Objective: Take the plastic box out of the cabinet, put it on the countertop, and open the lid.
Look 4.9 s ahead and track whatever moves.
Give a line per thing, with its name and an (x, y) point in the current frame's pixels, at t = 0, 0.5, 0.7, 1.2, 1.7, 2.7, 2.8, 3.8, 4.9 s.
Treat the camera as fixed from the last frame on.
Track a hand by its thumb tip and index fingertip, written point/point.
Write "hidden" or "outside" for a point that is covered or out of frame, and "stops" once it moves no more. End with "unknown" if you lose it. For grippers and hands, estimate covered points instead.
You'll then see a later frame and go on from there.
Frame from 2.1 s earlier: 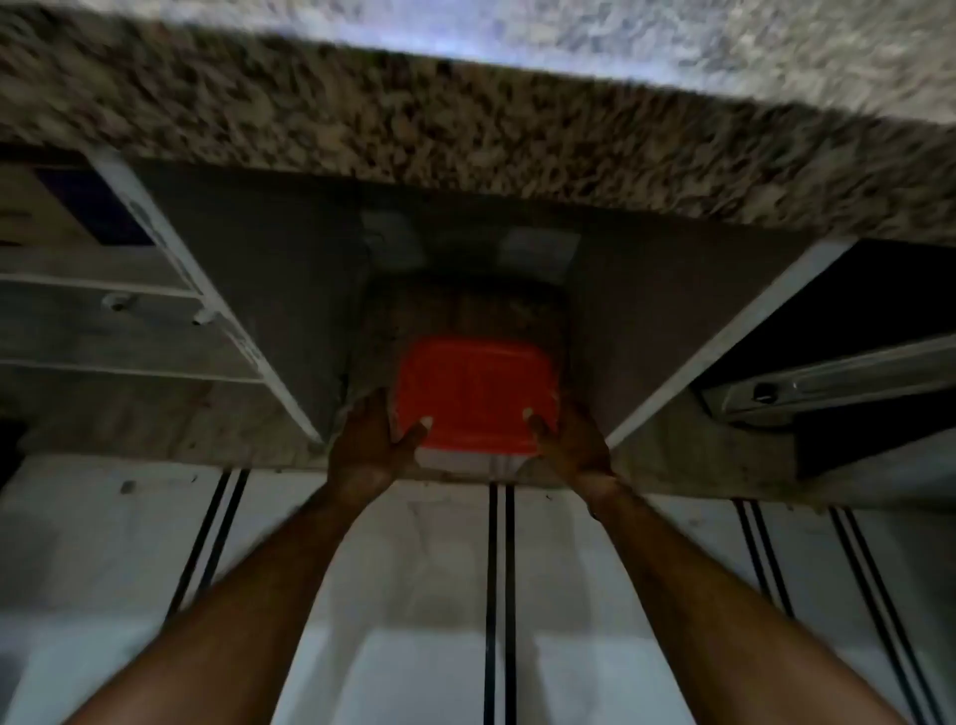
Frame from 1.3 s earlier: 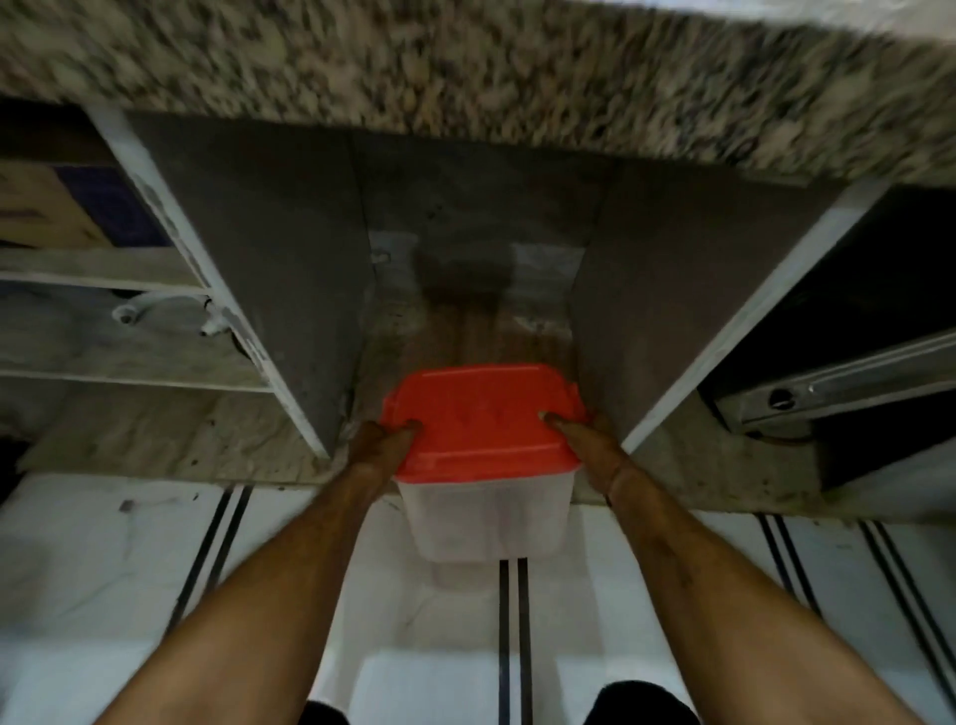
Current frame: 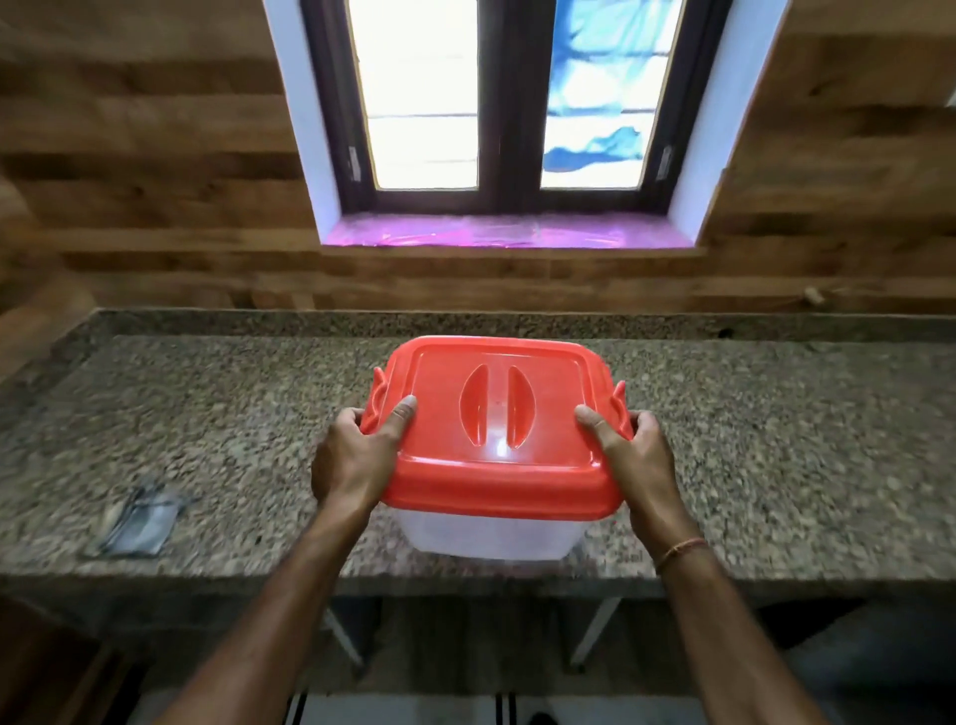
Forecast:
clear plastic box: (490, 531) (564, 415) (578, 411) (574, 412) (570, 414) (565, 398) (565, 398) (588, 360) (588, 368)
red plastic lid: (497, 422) (560, 350) (574, 349) (573, 349) (572, 348) (579, 308) (590, 297) (748, 400) (742, 423)
left hand: (410, 391)/(380, 415) (495, 335)/(462, 360) (507, 333)/(478, 353) (469, 330)/(486, 367) (509, 327)/(495, 337) (519, 296)/(479, 291) (531, 284)/(499, 281) (675, 334)/(646, 353) (681, 326)/(635, 326)
right hand: (580, 403)/(607, 409) (616, 336)/(631, 344) (636, 335)/(642, 334) (639, 321)/(637, 356) (670, 334)/(648, 365) (648, 296)/(668, 301) (657, 296)/(675, 295) (791, 388)/(786, 392) (743, 366)/(753, 355)

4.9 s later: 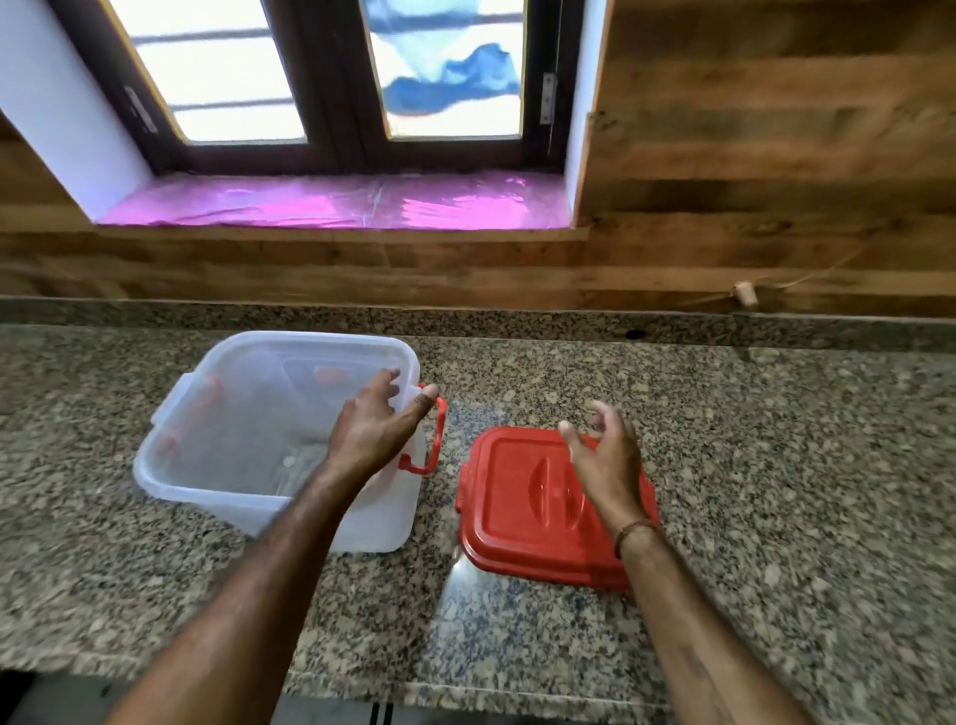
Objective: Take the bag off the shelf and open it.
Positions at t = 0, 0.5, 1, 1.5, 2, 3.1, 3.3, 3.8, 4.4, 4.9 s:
white plastic zip bag: hidden hidden outside outside outside outside outside outside (39, 491) (78, 495)
left hand: (436, 382)/(401, 367) (217, 336)/(194, 311) outside outside unknown
right hand: (566, 423)/(596, 401) (299, 306)/(321, 287) outside outside outside outside outside outside (24, 389)/(17, 393) (66, 411)/(67, 411)

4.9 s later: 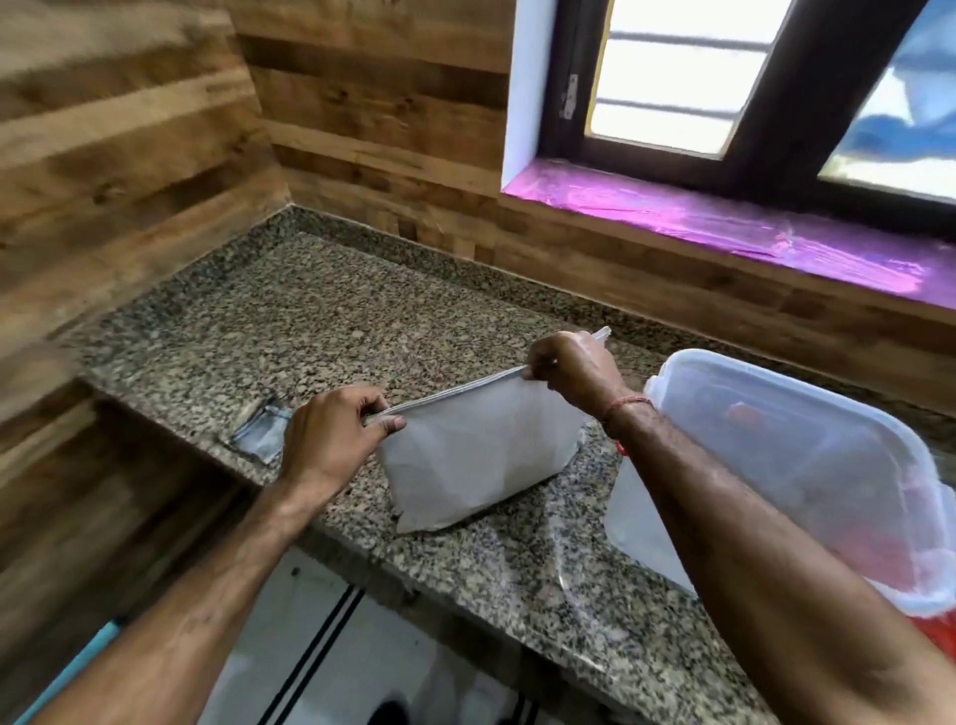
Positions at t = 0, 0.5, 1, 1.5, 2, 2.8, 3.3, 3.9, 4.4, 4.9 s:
white plastic zip bag: (485, 445) (497, 432) (482, 437) (471, 456) (482, 459) (490, 447) (477, 446) (460, 444) stops
left hand: (407, 418)/(380, 424) (385, 367)/(381, 366) (399, 431)/(384, 435) (407, 431)/(396, 419) (481, 403)/(450, 399) (428, 446)/(412, 424) (385, 444)/(364, 417) (357, 423)/(352, 437) (362, 475)/(372, 431) (354, 466)/(361, 442)
right hand: (529, 375)/(533, 376) (351, 428)/(376, 420) (381, 404)/(391, 421) (521, 357)/(527, 377) (565, 332)/(574, 352) (609, 322)/(597, 324) (577, 324)/(580, 334) (555, 339)/(569, 345) (550, 366)/(559, 391) (592, 353)/(578, 373)

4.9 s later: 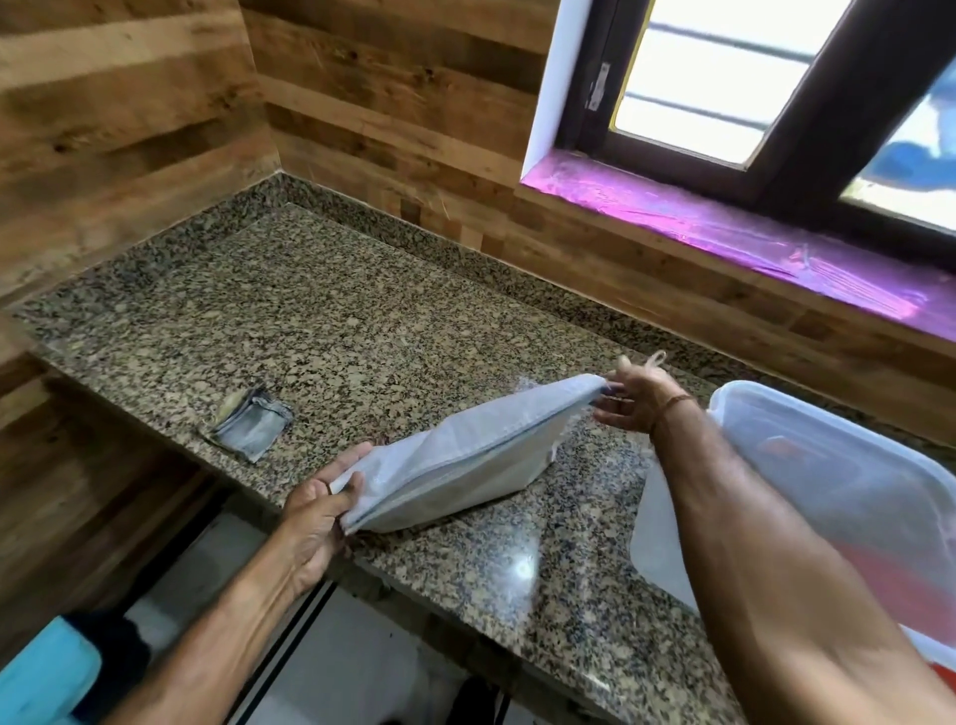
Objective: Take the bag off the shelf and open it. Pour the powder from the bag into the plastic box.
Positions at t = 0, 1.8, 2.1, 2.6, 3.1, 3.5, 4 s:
white plastic zip bag: (466, 454) hidden hidden (496, 394) (777, 325) (868, 428) (857, 438)

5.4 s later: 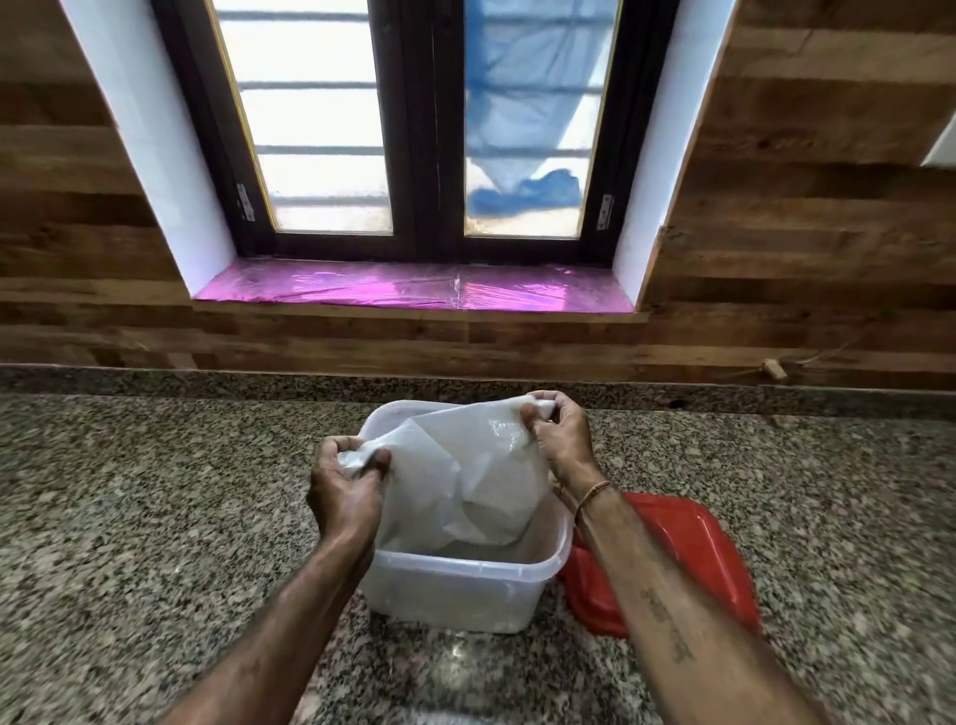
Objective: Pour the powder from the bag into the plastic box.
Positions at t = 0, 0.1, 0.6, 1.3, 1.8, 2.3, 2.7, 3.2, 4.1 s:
white plastic zip bag: (456, 475) (444, 477) (409, 481) (390, 483) (394, 480) (383, 486) (399, 480) (399, 465) (407, 467)
left hand: (385, 450)/(366, 448) (367, 454)/(350, 452) (333, 443)/(307, 442) (312, 433)/(310, 443) (339, 416)/(315, 429) (444, 408)/(431, 397) (429, 377)/(419, 390) (428, 348)/(433, 347) (473, 328)/(474, 339)
right hand: (519, 409)/(527, 403) (517, 407)/(523, 402) (495, 394)/(508, 399) (524, 401)/(515, 404) (542, 405)/(533, 409) (486, 388)/(475, 392) (490, 427)/(490, 418) (484, 405)/(489, 418) (493, 414)/(497, 425)

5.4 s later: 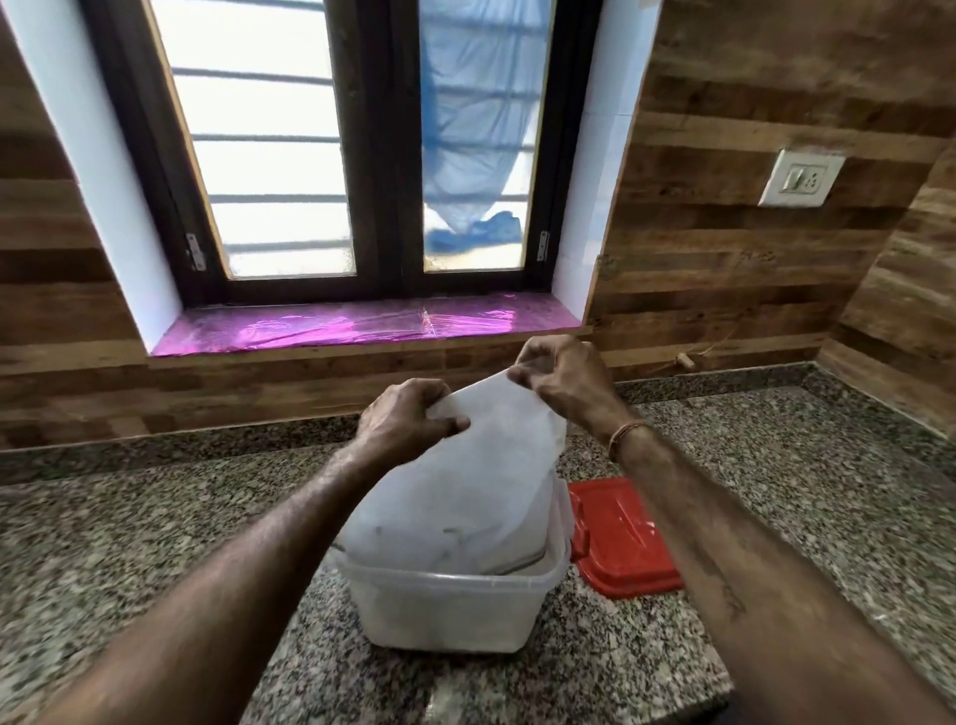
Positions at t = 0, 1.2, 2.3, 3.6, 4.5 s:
white plastic zip bag: (463, 481) (468, 453) (485, 472) (452, 465) (448, 453)
left hand: (465, 421)/(445, 418) (394, 399)/(385, 398) (419, 359)/(384, 301) (388, 411)/(372, 408) (362, 405)/(351, 407)
right hand: (506, 373)/(517, 373) (469, 361)/(488, 387) (437, 387)/(441, 390) (450, 407)/(450, 380) (562, 405)/(564, 398)

